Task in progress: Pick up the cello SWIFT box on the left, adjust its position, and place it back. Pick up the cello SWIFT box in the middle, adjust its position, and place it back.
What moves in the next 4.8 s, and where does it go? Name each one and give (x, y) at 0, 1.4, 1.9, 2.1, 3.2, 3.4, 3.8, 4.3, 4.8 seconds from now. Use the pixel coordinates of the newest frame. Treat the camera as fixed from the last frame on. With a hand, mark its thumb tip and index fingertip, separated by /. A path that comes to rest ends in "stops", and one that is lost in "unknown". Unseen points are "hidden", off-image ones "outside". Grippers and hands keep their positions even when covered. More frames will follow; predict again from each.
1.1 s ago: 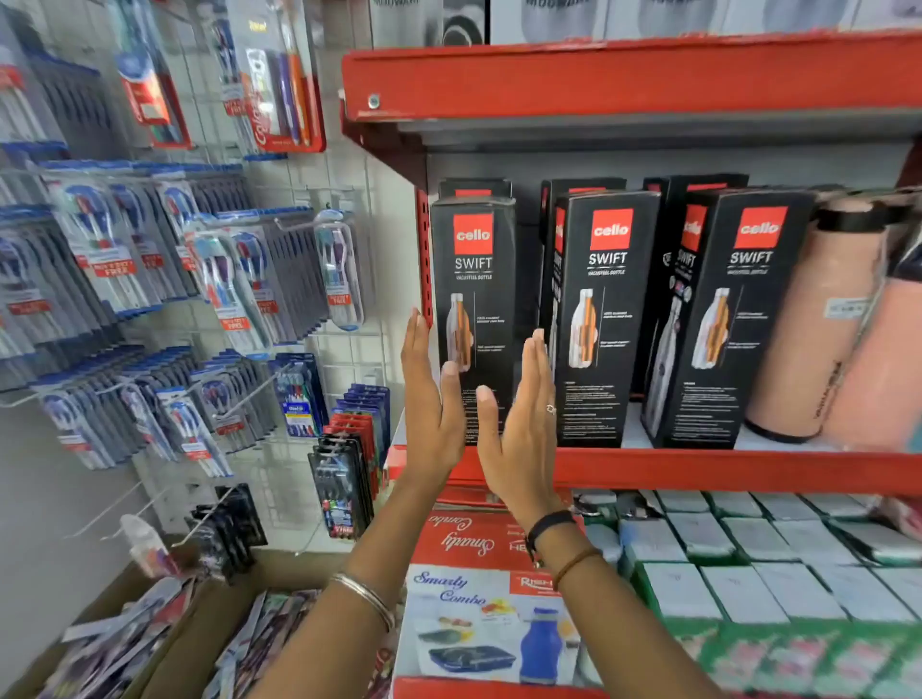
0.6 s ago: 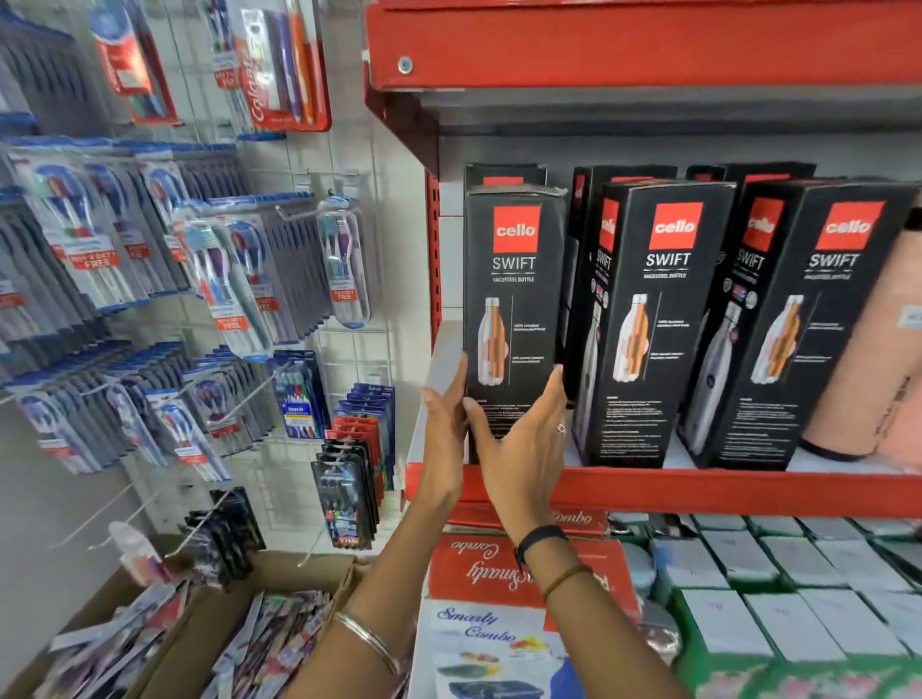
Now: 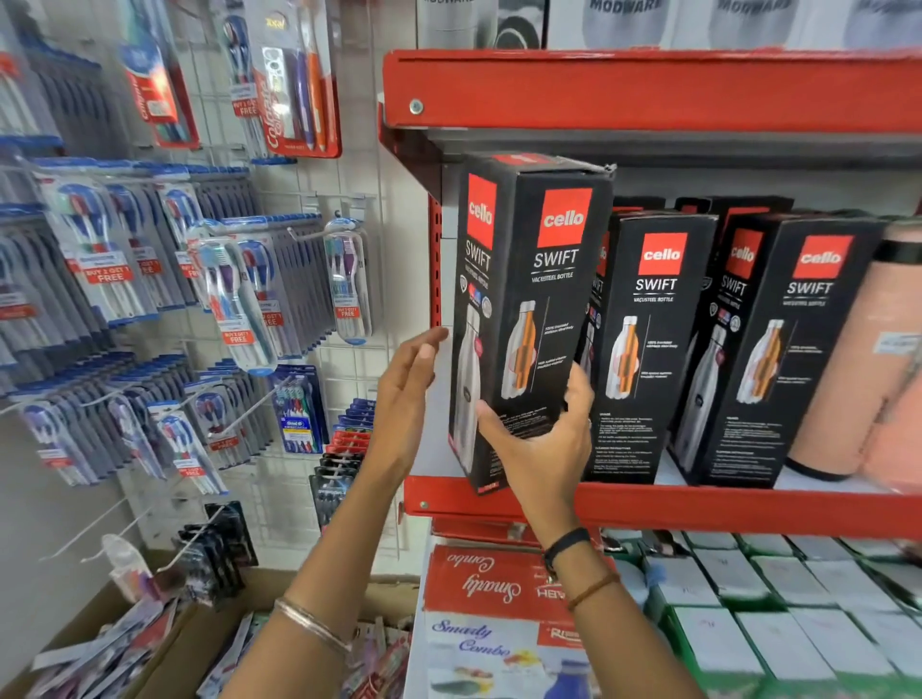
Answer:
black cello SWIFT bottle box: (524, 324) (503, 345) stops
black cello SWIFT bottle box: (644, 349) (644, 349) (644, 349) (641, 347) (665, 314) (665, 333) (630, 350) stops
left hand: (431, 347)/(449, 331) (483, 376)/(465, 336) (590, 392)/(582, 364) (568, 401)/(582, 387) (642, 381)/(608, 328) (636, 387)/(607, 335) (623, 387)/(585, 347) (634, 392)/(617, 352) (730, 395)/(705, 385)
right hand: (476, 404)/(562, 359) (523, 394)/(530, 357) (611, 406)/(698, 379) (592, 413)/(678, 387) (679, 398)/(689, 337) (668, 405)/(676, 353) (656, 405)/(663, 362) (701, 409)/(703, 377) (731, 413)/(825, 393)

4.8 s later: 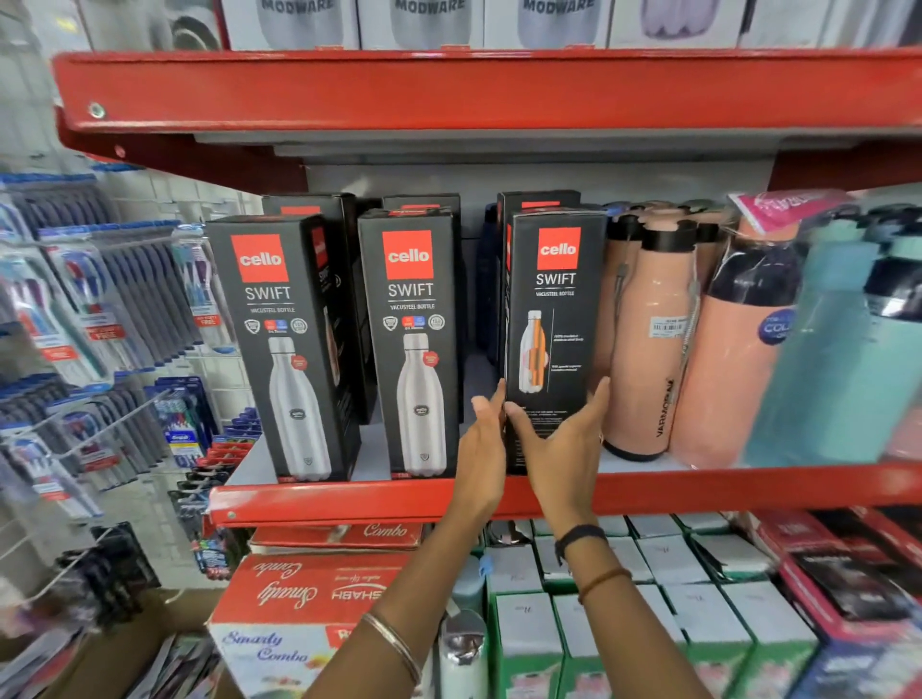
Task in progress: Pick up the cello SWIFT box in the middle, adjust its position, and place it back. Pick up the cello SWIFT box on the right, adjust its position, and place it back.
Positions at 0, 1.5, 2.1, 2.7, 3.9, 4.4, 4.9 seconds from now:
left hand: (483, 387)/(500, 376) (514, 382)/(506, 339) (508, 404)/(503, 363) (510, 415)/(504, 376) (377, 422)/(377, 394) (217, 407)/(229, 375) (162, 412)/(221, 378)
right hand: (510, 403)/(603, 379) (571, 386)/(577, 348) (577, 411)/(584, 386) (586, 425)/(589, 404) (460, 420)/(468, 407) (308, 442)/(339, 399) (344, 411)/(346, 399)

